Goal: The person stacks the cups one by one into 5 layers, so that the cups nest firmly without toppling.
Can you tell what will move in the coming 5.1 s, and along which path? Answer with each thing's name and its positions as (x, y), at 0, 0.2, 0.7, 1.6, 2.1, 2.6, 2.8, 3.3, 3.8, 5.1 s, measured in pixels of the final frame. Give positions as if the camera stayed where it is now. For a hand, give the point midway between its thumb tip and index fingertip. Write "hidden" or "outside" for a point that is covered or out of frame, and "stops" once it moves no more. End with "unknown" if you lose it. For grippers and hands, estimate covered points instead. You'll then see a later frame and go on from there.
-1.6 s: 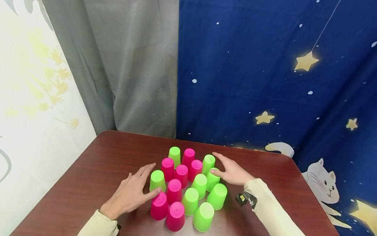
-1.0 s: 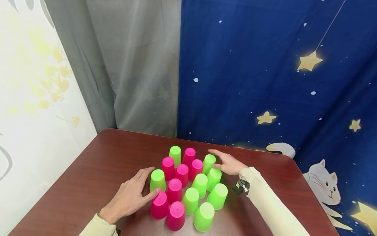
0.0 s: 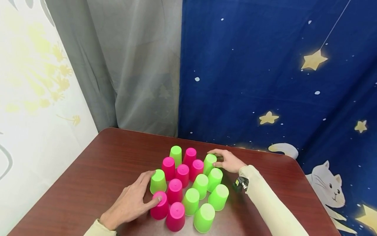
green plastic cup: (210, 163) (210, 162) (211, 156) (210, 145) (204, 144) (200, 142) stops
pink plastic cup: (160, 205) (160, 205) (160, 205) (160, 205) (160, 204) (160, 204) (160, 204) (155, 204) (153, 204) (179, 137)
left hand: (156, 185) (157, 186) (154, 184) (154, 198) (160, 203) (160, 202) (159, 202) (155, 202) (154, 200) (177, 132)
right hand: (207, 160) (207, 158) (209, 150) (209, 139) (201, 138) (197, 136) (197, 137) (197, 136) (206, 136) (213, 174)

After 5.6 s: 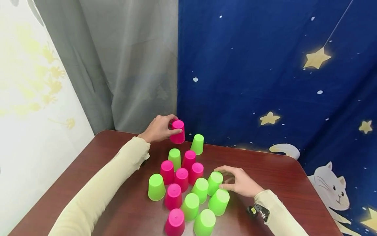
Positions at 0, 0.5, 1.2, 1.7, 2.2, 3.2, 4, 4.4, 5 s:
pink plastic cup: (178, 132) (176, 136) (178, 140) (181, 141) stops
green plastic cup: (214, 182) (214, 182) (214, 182) (214, 182) (214, 181) (213, 176) (211, 163) (213, 156) (213, 149)
left hand: (176, 127) (175, 130) (177, 136) (179, 136) (181, 137) (167, 145) (154, 180) stops
right hand: (213, 179) (212, 178) (211, 178) (210, 177) (211, 177) (211, 171) (209, 158) (211, 151) (210, 145)

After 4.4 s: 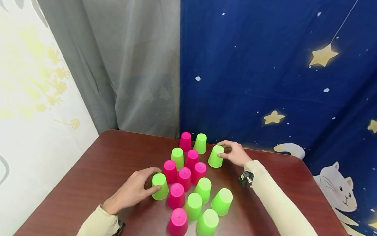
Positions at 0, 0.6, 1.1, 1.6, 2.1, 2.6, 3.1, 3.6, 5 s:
green plastic cup: (216, 156) (216, 149) stops
green plastic cup: (160, 186) (160, 186) (159, 186) (159, 187) (148, 185) (144, 173) (150, 159) (158, 146) (174, 140)
left hand: (158, 182) (157, 182) (157, 183) (156, 184) (145, 181) (141, 168) (147, 155) (155, 141) (170, 135)
right hand: (213, 151) (213, 144) (213, 142) (213, 141) (219, 142) (222, 155) (216, 183) (218, 194) (219, 197)

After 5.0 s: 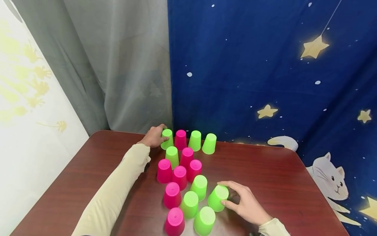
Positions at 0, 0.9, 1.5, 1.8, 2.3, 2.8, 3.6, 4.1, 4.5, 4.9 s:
green plastic cup: (218, 198) (220, 197) (217, 183) (215, 174) (217, 163) (222, 153) (225, 148) stops
pink plastic cup: (174, 222) (174, 222) (174, 222) (174, 222) (174, 222) (175, 221) (174, 223) (168, 226) (163, 218) (157, 191)
left hand: (164, 134) (157, 133) (152, 152) (150, 163) (162, 200) (174, 215) (174, 223) (169, 225) (163, 217) (154, 188)
right hand: (215, 194) (217, 193) (215, 178) (212, 169) (214, 158) (221, 147) (224, 143) (224, 140) (226, 140) (218, 158)

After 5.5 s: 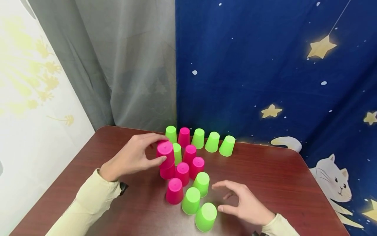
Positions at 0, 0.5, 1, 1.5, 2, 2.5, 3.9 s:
pink plastic cup: (166, 154) (172, 133) (175, 123) stops
green plastic cup: (206, 217) (206, 217) (205, 216) (206, 217) (206, 217) (207, 216) (207, 190)
left hand: (163, 151) (169, 129) (173, 118) (174, 117) (173, 116) (169, 117) (167, 179)
right hand: (211, 198) (205, 211) (204, 215) (204, 215) (204, 215) (204, 214) (204, 184)

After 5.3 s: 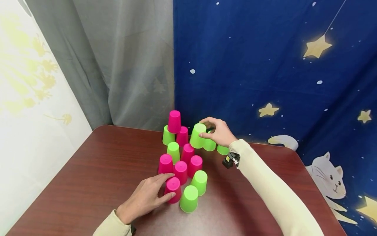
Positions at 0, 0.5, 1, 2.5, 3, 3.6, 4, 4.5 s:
green plastic cup: (198, 136) (193, 126) (191, 124) (203, 125) (203, 125) (203, 125) (203, 125) hidden
pink plastic cup: (173, 190) (173, 189) (173, 190) (182, 158) (196, 140) (209, 124) stops
left hand: (171, 186) (171, 186) (171, 187) (181, 154) (195, 135) (208, 118) stops
right hand: (196, 129) (191, 119) (189, 117) (209, 143) (205, 170) (198, 178) stops

